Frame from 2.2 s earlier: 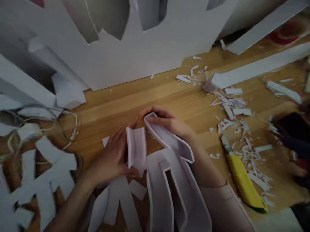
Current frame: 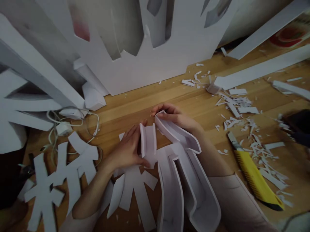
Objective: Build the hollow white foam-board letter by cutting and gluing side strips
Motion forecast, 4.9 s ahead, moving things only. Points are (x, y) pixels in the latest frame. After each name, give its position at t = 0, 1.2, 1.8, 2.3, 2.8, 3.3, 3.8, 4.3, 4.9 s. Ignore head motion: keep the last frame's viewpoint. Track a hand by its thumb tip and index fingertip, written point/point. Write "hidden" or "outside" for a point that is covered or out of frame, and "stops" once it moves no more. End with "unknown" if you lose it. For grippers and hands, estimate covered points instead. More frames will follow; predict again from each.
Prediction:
hollow white foam-board letter: (162, 158) (164, 167) (162, 163) (161, 162) (161, 165) (163, 164) (164, 162) (169, 163) (166, 158)
left hand: (153, 167)/(147, 122) (151, 167)/(148, 125) (151, 169)/(147, 124) (152, 168)/(147, 123) (149, 173)/(143, 147) (151, 168)/(144, 156) (153, 169)/(144, 158) unknown
right hand: (158, 116)/(154, 112) (211, 201)/(212, 173) (204, 197)/(200, 176) (203, 196)/(198, 176) (219, 218)/(212, 185) (213, 212)/(210, 182) (216, 194)/(206, 169) (218, 164)/(202, 148) (215, 160)/(201, 146)

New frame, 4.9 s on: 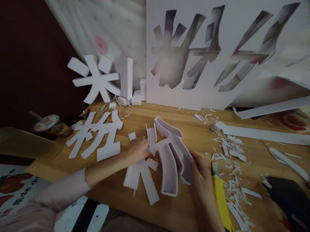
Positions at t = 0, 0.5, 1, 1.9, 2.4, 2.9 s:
hollow white foam-board letter: (160, 148) (150, 151) (152, 151) (158, 154) (161, 150) (169, 151)
left hand: (153, 156)/(147, 148) (145, 145)/(148, 139) (145, 147)/(151, 140) (149, 161)/(146, 151) (150, 154)/(147, 142) (158, 142)/(156, 138)
right hand: (190, 158)/(186, 152) (147, 193)/(157, 174) (163, 175)/(168, 171) (177, 151)/(183, 152) (186, 155)/(194, 143) (205, 169)/(217, 151)

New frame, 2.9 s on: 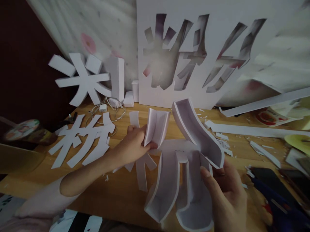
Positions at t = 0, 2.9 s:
hollow white foam-board letter: (166, 152) (183, 135)
left hand: (153, 144)/(151, 139) (156, 120)/(167, 116)
right hand: (201, 166)/(209, 149) (188, 162)/(198, 141)

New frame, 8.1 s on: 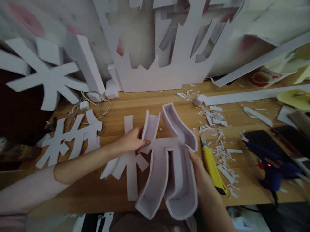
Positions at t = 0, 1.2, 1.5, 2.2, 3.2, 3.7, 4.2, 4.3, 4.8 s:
hollow white foam-board letter: (157, 150) (152, 123) stops
small white foam scrap strip: hidden hidden hidden hidden (208, 117) (207, 105) (174, 107) (159, 108) (149, 114)
left hand: (151, 142)/(151, 136) (135, 113)/(137, 108) (133, 123)/(139, 115) (132, 123)/(140, 118) (135, 124)/(140, 120) (135, 123)/(140, 119) unknown

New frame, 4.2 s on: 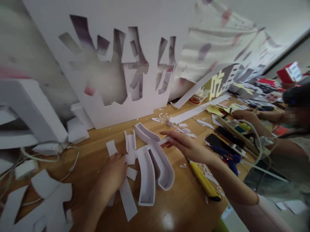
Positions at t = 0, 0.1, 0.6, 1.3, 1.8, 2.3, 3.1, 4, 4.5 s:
small white foam scrap strip: (163, 141) (148, 144) (136, 150) (132, 151) stops
right hand: (167, 140)/(158, 135) (156, 143)/(147, 139) (142, 149)/(141, 151) (136, 153)/(137, 156) (137, 151)/(136, 154) (138, 152)/(137, 154) (136, 148)/(135, 150) (135, 148)/(136, 150) (138, 151)/(138, 155)

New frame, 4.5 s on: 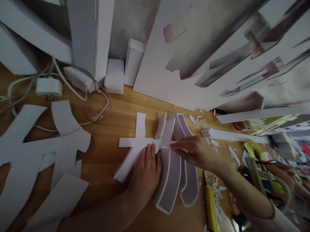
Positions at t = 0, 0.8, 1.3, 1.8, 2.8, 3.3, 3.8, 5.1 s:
small white foam scrap strip: (168, 144) (168, 145) (170, 142) (169, 144) (170, 144) (180, 140) (251, 152) (170, 120)
left hand: (157, 166)/(158, 153) (154, 166)/(158, 153) (151, 165)/(158, 153) (152, 166)/(157, 153) (152, 164)/(157, 153) (151, 164)/(157, 153) (145, 164)/(155, 154) (149, 164)/(157, 152)
right hand: (175, 148)/(170, 150) (175, 144)/(171, 146) (176, 148)/(176, 151) (176, 146)/(171, 149) (177, 149)/(173, 152) (192, 140)/(184, 138) (262, 163)/(248, 157) (183, 115)/(180, 125)

